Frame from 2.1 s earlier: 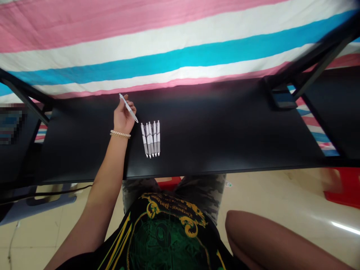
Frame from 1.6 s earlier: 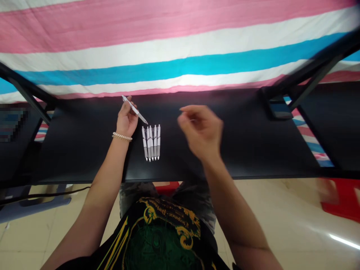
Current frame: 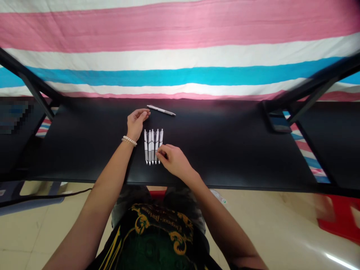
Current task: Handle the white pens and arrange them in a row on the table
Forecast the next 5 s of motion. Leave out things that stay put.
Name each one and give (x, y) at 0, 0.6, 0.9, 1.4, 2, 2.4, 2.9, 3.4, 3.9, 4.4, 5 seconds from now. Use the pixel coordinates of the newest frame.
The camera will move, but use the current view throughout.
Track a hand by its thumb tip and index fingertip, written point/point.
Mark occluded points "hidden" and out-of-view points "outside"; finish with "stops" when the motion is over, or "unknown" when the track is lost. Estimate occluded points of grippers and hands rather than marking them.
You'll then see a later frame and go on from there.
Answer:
white pen with grey grip: (160, 146) (157, 125) (147, 113) (149, 114) (152, 114) (152, 114) (153, 115) (142, 109) (151, 114) (155, 116) (154, 116)
left hand: (146, 111)/(148, 110) (147, 109)/(150, 108) (142, 107)/(145, 106) (144, 107)/(144, 108) (144, 107)/(144, 108) (145, 107)/(145, 108) (146, 108)/(146, 109) (131, 104)/(134, 105) (144, 107)/(145, 108) (148, 108)/(148, 109) (147, 108)/(145, 104)
right hand: (158, 154)/(159, 156) (162, 132)/(164, 129) (160, 115)/(158, 117) (159, 119)/(158, 114) (161, 117)/(160, 114) (161, 118)/(159, 114) (159, 118)/(160, 109) (163, 119)/(160, 116) (160, 121)/(159, 116) (162, 120)/(160, 119) (161, 118)/(160, 120)

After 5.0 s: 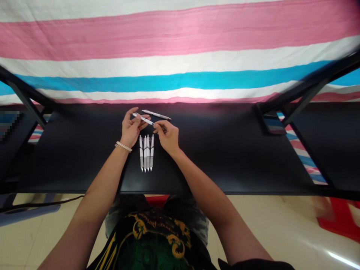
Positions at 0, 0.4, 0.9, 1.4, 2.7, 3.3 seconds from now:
white pen with grey grip: (148, 121) (148, 121) (146, 121) (144, 119) (137, 124) (130, 129)
left hand: (140, 114)/(139, 109) (139, 113)/(136, 108) (138, 113)/(134, 106) (137, 112)/(136, 111) (126, 108)/(131, 114) (113, 115)/(118, 124)

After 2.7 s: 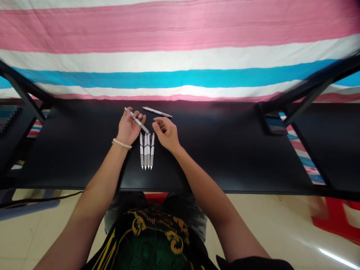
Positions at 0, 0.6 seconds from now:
white pen with grey grip: (137, 121) (130, 126)
left hand: (127, 105)/(132, 110) (113, 111)/(118, 121)

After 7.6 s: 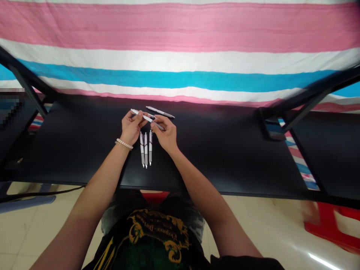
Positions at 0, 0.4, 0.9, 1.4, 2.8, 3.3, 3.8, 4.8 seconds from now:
white pen with grey grip: (147, 119) (135, 112) (150, 121) (150, 121) (148, 120) (148, 119) (146, 118) (145, 117)
left hand: (142, 111)/(140, 114) (127, 106)/(128, 110) (145, 113)/(142, 115) (145, 113)/(142, 115) (141, 111)/(139, 114) (143, 111)/(140, 114) (141, 110)/(138, 113) (139, 110)/(138, 110)
right hand: (152, 123)/(152, 117) (158, 122)/(154, 120) (154, 125)/(155, 120) (154, 124)/(153, 124) stops

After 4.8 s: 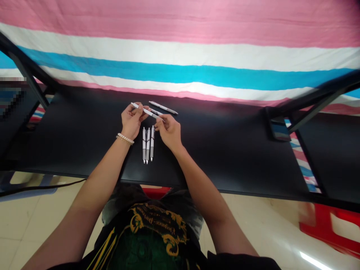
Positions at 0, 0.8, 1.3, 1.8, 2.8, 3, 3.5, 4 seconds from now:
white pen with grey grip: (147, 112) (147, 112) (135, 123) (136, 124) (156, 117) (156, 117) hidden hidden
white pen with grey grip: (152, 143) (152, 143) (152, 143) (152, 143) (156, 144) (158, 138) (152, 114) (149, 113)
left hand: (143, 104)/(141, 105) (140, 102)/(139, 107) (120, 101)/(125, 115) (119, 102)/(126, 115) (135, 101)/(139, 105) (139, 104)/(141, 106) (145, 106)/(145, 104) (141, 104)/(141, 102)
right hand: (157, 118)/(157, 118) (156, 118)/(155, 120) (159, 117)/(156, 122) (151, 124)/(152, 120) (151, 143)/(155, 145) (156, 139)/(156, 138) (160, 118)/(159, 119) (160, 119)/(158, 119)

